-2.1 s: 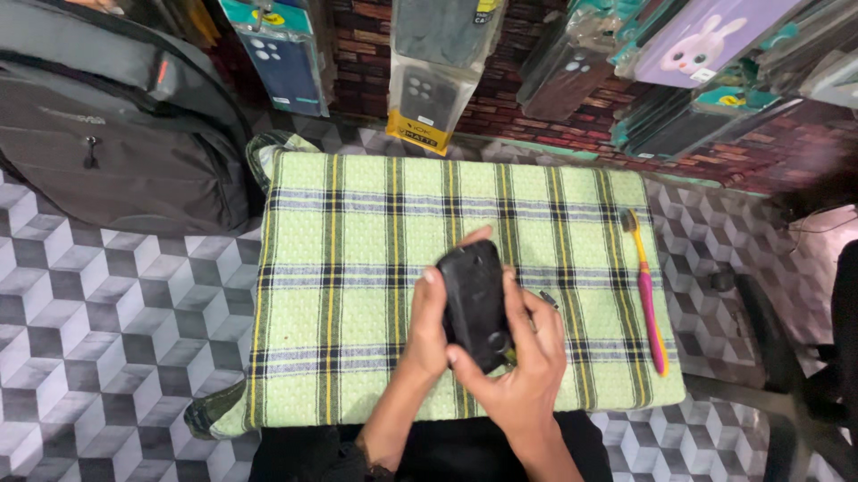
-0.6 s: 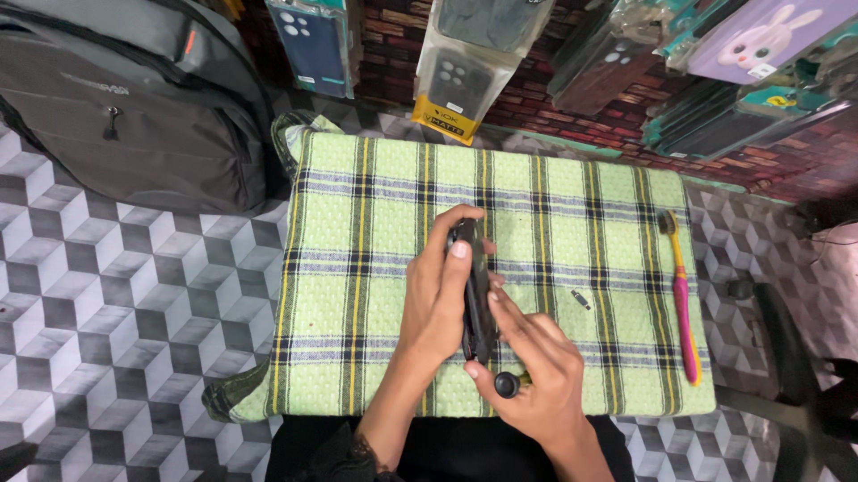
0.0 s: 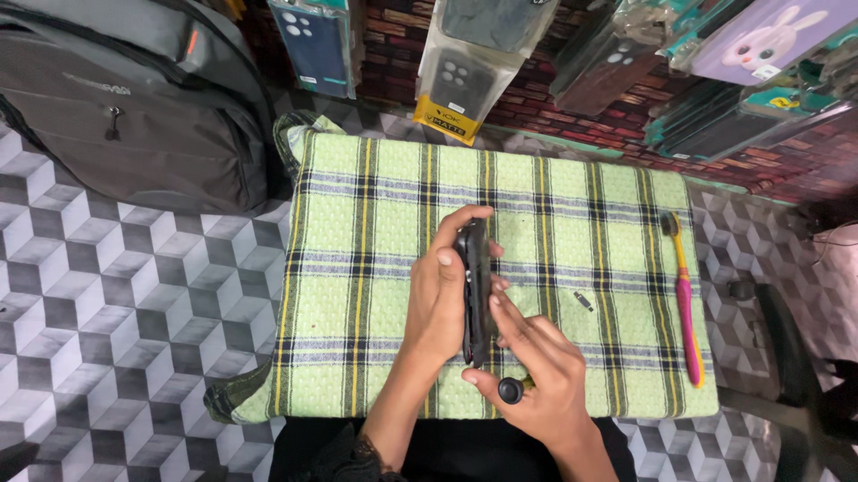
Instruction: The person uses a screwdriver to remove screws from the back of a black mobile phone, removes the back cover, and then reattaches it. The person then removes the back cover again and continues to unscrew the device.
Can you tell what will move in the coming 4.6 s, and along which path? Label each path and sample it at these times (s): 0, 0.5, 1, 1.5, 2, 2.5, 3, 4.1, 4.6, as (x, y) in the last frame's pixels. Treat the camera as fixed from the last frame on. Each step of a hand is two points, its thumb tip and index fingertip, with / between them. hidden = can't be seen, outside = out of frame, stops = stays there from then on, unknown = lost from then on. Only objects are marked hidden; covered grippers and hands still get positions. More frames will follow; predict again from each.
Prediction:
black mobile phone: (475, 293) (480, 304) (469, 314) (460, 301) (453, 289) (461, 302) (460, 297) (418, 274) (403, 268)
black phone back cover: hidden hidden hidden hidden (455, 277) (462, 285) (456, 278) (408, 260) (394, 255)
green and black screwdriver: (515, 388) (503, 400) (525, 396) (507, 385) (512, 377) (493, 399) (485, 410) (489, 411) (490, 405)
left hand: (440, 255)/(490, 213) (463, 254)/(502, 235) (442, 234)/(476, 249) (438, 226)/(482, 220) (417, 230)/(460, 218) (419, 231)/(475, 238) (404, 225)/(455, 231) (344, 215)/(392, 214) (324, 221)/(367, 215)
right hand: (460, 369)/(496, 296) (454, 383)/(486, 313) (461, 394)/(484, 326) (445, 381)/(476, 312) (453, 365)/(477, 310) (443, 375)/(470, 314) (453, 357)/(474, 323) (500, 422)/(478, 377) (489, 413)/(478, 371)

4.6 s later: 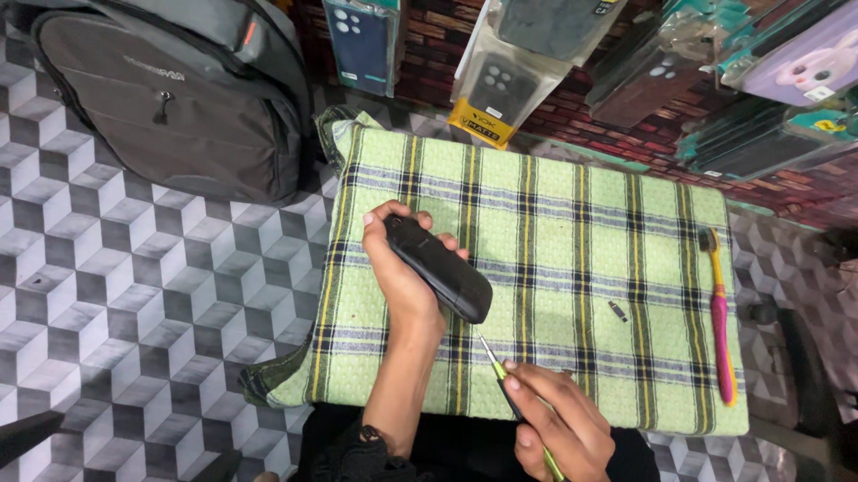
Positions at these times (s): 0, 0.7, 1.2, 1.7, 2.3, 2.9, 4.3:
black mobile phone: (438, 268) (444, 271) (436, 271) (440, 272) (463, 283) (484, 306) (506, 319)
black phone back cover: (430, 254) (437, 256) (428, 258) (431, 258) (454, 269) (482, 289) (504, 300)
green and black screwdriver: (523, 408) (517, 405) (497, 401) (487, 394) (492, 396) (532, 381) (573, 405)
left hand: (366, 217)/(405, 214) (392, 224)/(419, 213) (381, 229)/(404, 217) (374, 235)/(399, 222) (404, 236)/(433, 227) (433, 240)/(483, 244) (457, 243)/(501, 255)
right hand: (522, 416)/(510, 374) (506, 398)/(505, 359) (486, 396)/(488, 365) (477, 382)/(479, 356) (483, 402)/(481, 370) (482, 394)/(508, 366) (505, 386)/(546, 388)

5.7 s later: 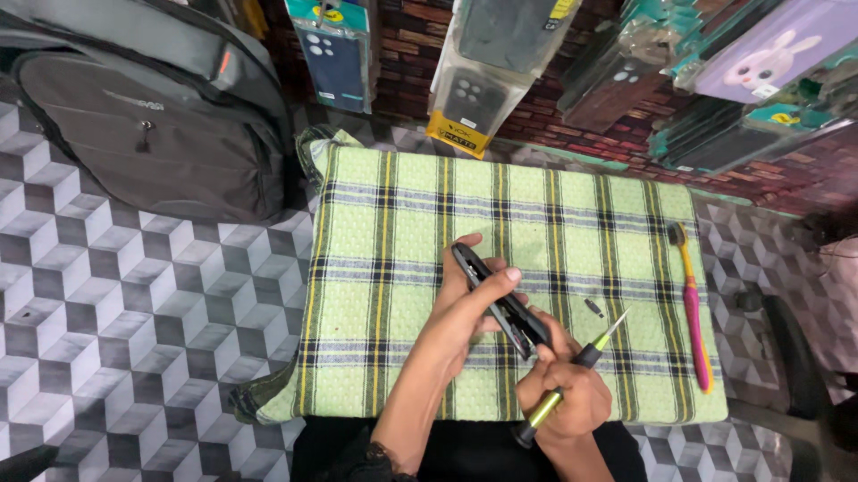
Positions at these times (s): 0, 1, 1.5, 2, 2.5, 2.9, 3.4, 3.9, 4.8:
black mobile phone: (499, 303) (461, 309) (477, 333) (479, 342) (456, 304) (447, 289) (440, 286) (441, 286) (436, 266)
black phone back cover: hidden (452, 305) hidden (623, 347) (692, 301) (698, 293) (737, 294) (745, 290) outside
green and black screwdriver: (566, 382) (526, 410) (564, 351) (575, 341) (695, 333) (669, 313) (656, 318) (656, 317) (755, 336)
left hand: (512, 275)/(479, 238) (465, 266)/(469, 224) (492, 276)/(531, 250) (497, 297)/(532, 265) (444, 233)/(487, 221) (431, 249)/(453, 207) (406, 244)/(430, 202) (399, 242)/(425, 202) (386, 248)/(393, 208)
right hand: (544, 337)/(553, 372) (479, 373)/(517, 412) (482, 354)/(540, 330) (484, 358)/(555, 324) (675, 299)/(713, 314) (615, 306)/(650, 291) (606, 310)/(645, 289) (606, 315)/(647, 289) (748, 313)/(760, 311)

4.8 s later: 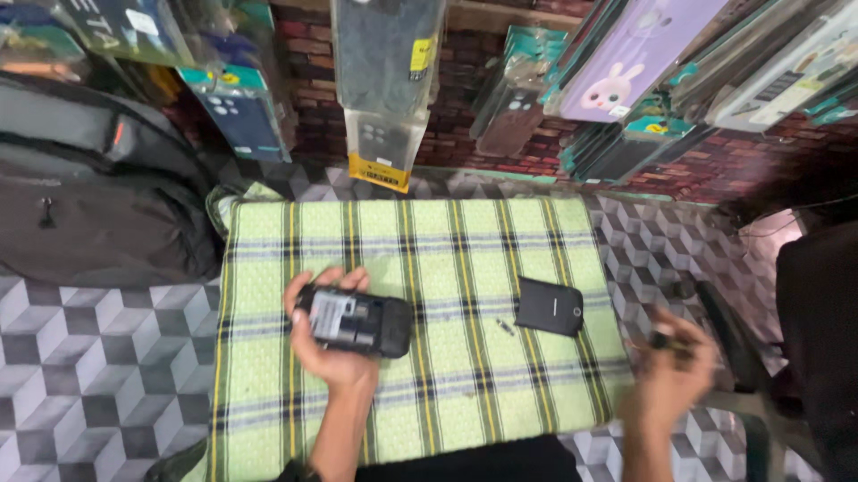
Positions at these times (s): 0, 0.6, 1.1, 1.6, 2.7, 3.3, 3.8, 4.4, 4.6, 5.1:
black mobile phone: (354, 321) (395, 417) hidden hidden (333, 369) (367, 357) (402, 339) (420, 377) (420, 376) (390, 352)
green and black screwdriver: (670, 345) hidden hidden hidden (633, 371) (635, 361) (637, 359) (472, 338) (488, 352) (528, 387)
pink and yellow toothbrush: hidden hidden hidden hidden (558, 311) (591, 302) (589, 311) stops
left hand: (297, 313)/(308, 270) (319, 415)/(345, 354) unknown
right hand: (660, 325)/(672, 320) (699, 333)/(712, 333) (692, 353)/(713, 351) (681, 362)/(707, 362) (596, 378)/(615, 368) (617, 360)/(631, 346) (604, 332)/(630, 329) (425, 358)/(460, 337) (430, 367)/(477, 353) (517, 408)/(501, 351)

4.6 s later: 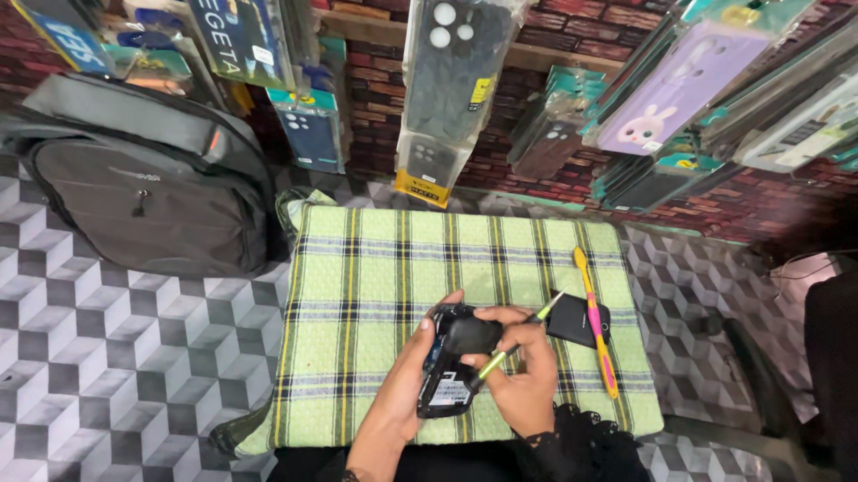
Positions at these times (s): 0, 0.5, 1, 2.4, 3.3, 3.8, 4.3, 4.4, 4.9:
black mobile phone: (453, 361) (430, 341) (414, 328) (431, 331) stops
green and black screwdriver: (509, 345) (541, 373) (496, 378) (492, 398) (484, 401) (488, 385) (489, 389) (489, 383) (483, 381)
left hand: (425, 315)/(461, 297) (389, 304)/(425, 274) (366, 299)/(400, 264) (386, 296)/(426, 265) (384, 296)/(426, 265) (384, 296)/(424, 265) (386, 296)/(427, 265) stops
right hand: (461, 355)/(501, 345) (532, 387)/(521, 344) (470, 387)/(540, 344) (497, 420)/(545, 411) (475, 410)/(524, 401) (489, 397)/(546, 384) (484, 398)/(543, 387) (494, 391)/(543, 378) (464, 402)/(525, 380)

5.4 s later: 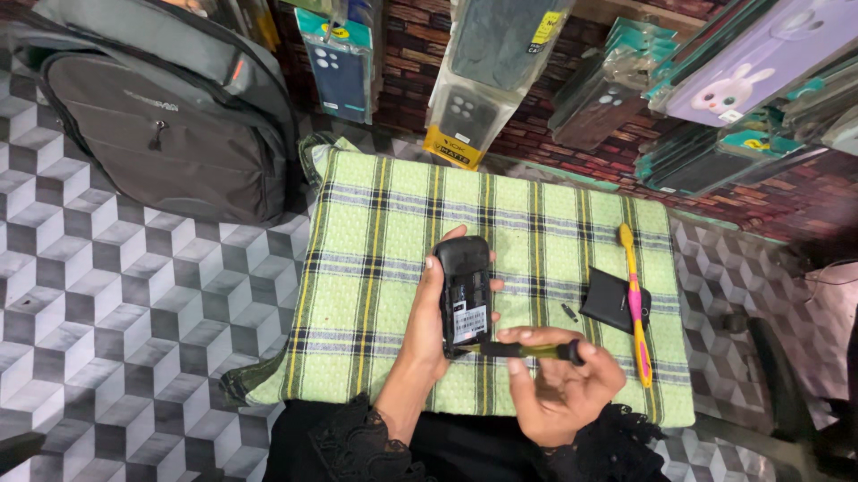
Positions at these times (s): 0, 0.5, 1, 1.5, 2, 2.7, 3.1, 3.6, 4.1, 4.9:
green and black screwdriver: (523, 349) (520, 350) (520, 354) (524, 352) (525, 357) (529, 366) (528, 367) (521, 368) (530, 368) (525, 358)
right hand: (511, 359)/(580, 345) (508, 359)/(580, 345) (516, 365)/(582, 363) (512, 363)/(582, 356) (505, 369)/(583, 364) (510, 373)/(583, 374) (505, 376)/(581, 382) (502, 372)/(573, 380) (514, 370)/(584, 361) (521, 373)/(583, 365)

